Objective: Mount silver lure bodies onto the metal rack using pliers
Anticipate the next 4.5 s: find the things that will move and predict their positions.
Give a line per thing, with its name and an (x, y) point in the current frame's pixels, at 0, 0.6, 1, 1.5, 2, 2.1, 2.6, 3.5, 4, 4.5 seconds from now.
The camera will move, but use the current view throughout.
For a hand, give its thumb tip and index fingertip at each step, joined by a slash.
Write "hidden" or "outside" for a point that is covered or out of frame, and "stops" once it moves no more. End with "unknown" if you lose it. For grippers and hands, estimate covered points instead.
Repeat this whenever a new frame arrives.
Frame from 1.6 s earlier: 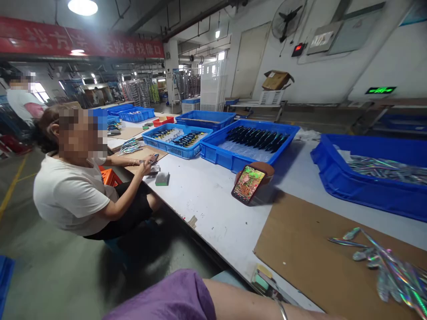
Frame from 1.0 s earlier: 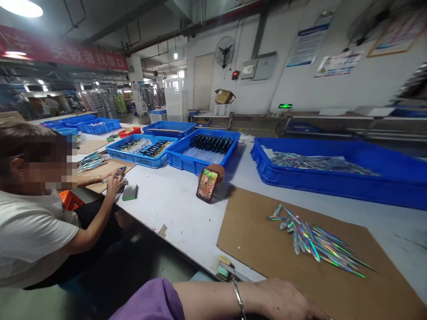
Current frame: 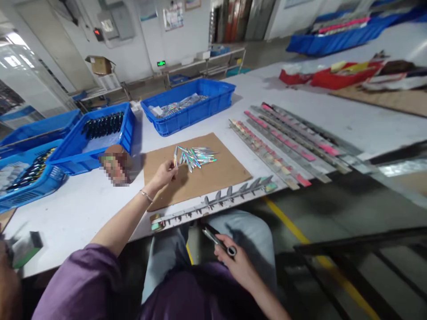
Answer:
metal socket wrench tool: hidden (203, 227) (203, 228) (203, 228) (200, 223) (206, 227) (204, 226) (196, 234) (192, 232) (194, 235)
silver lure body: (175, 160) (189, 196) (192, 197) (193, 199) (195, 199) (193, 202) stops
silver lure body: hidden (178, 149) (178, 149) (178, 149) (178, 149) (178, 149) (178, 149) (177, 200) (178, 204) (181, 207)
left hand: (179, 167)/(178, 168) (192, 201)/(191, 203) (197, 204)/(195, 208) (197, 204)/(196, 208) (197, 206)/(196, 207) (197, 207)/(196, 209) (172, 154)/(171, 158) (183, 206)/(182, 206) (184, 209)/(184, 212) (188, 212)/(185, 216)

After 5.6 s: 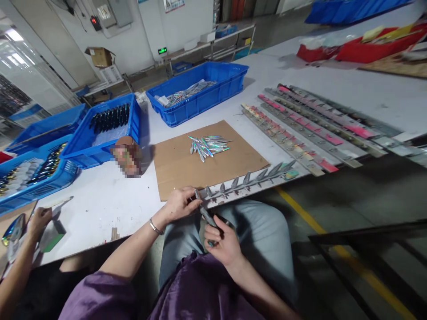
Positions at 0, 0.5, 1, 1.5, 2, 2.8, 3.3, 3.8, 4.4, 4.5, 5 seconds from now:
long metal clamp rack: (230, 190) (232, 190) (234, 189) (234, 189) (230, 193) (230, 193) (229, 193) (228, 193) (228, 193) (228, 192) (241, 187)
metal socket wrench tool: (209, 221) (211, 220) (209, 218) (211, 230) (201, 223) (204, 223) (200, 223) (202, 222) (198, 221) (202, 224) (200, 221)
silver lure body: hidden hidden (191, 145) (176, 166) (181, 197) (188, 198) stops
left hand: (202, 201)/(200, 203) (199, 203)/(203, 201) (189, 149)/(188, 152) (181, 168)/(181, 168) (188, 201)/(188, 204) (193, 201)/(192, 204) (193, 201)/(191, 205) (194, 203)/(193, 206) (194, 204)/(193, 206) (192, 203)/(192, 205) (197, 156)/(192, 157)
right hand: (212, 217)/(204, 220) (217, 218)/(205, 218) (216, 216)/(205, 223) (216, 225)/(215, 233) (204, 222)/(197, 224) (202, 224)/(199, 221) (198, 228)/(200, 220) (203, 227)/(201, 219) (201, 230)/(198, 221) (198, 227)/(199, 220) (196, 225)/(197, 219)

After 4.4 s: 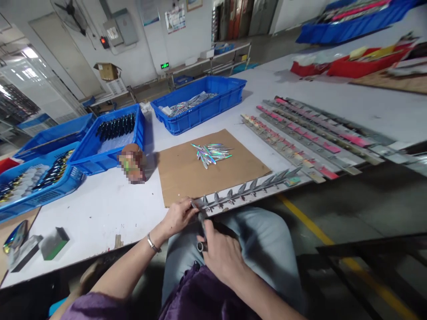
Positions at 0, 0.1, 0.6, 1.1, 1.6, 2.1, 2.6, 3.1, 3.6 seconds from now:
long metal clamp rack: (234, 197) (234, 197) (247, 191) (247, 191) (234, 197) (232, 198) (233, 200) stops
metal socket wrench tool: (203, 227) (207, 230) (205, 227) (209, 229) (201, 238) (192, 233) (203, 232) (198, 234) (191, 230)
silver lure body: hidden hidden (198, 156) (185, 168) (177, 205) (182, 206) stops
left hand: (199, 209)/(198, 211) (197, 209)/(197, 211) (201, 162)/(196, 164) (192, 175)/(189, 174) (183, 210)/(183, 212) (188, 212)/(187, 215) stops
right hand: (206, 236)/(203, 227) (203, 233)/(204, 226) (201, 231)/(202, 225) (206, 233)/(205, 227) (205, 232)/(205, 241) (194, 241)/(193, 235) (200, 233)/(198, 232) (202, 226)/(201, 239) (198, 240)/(190, 230)

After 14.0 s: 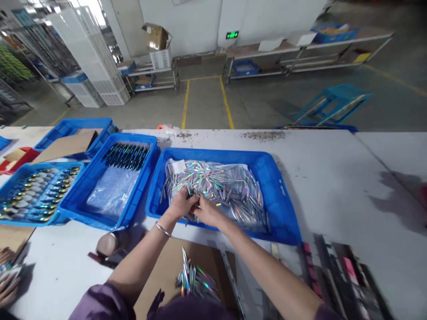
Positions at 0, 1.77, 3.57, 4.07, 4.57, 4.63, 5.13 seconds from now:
handful of silver lures: (193, 197) (180, 261) hidden hidden hidden hidden hidden
handful of silver lures: hidden (202, 198) (176, 257) (172, 259) (171, 271) (174, 270) (177, 260)
right hand: (190, 210)/(193, 200) (229, 205)/(227, 180) (181, 280)/(174, 240) (179, 294)/(167, 268) (190, 296)/(171, 272) (196, 288)/(177, 265) (256, 220)/(252, 199)

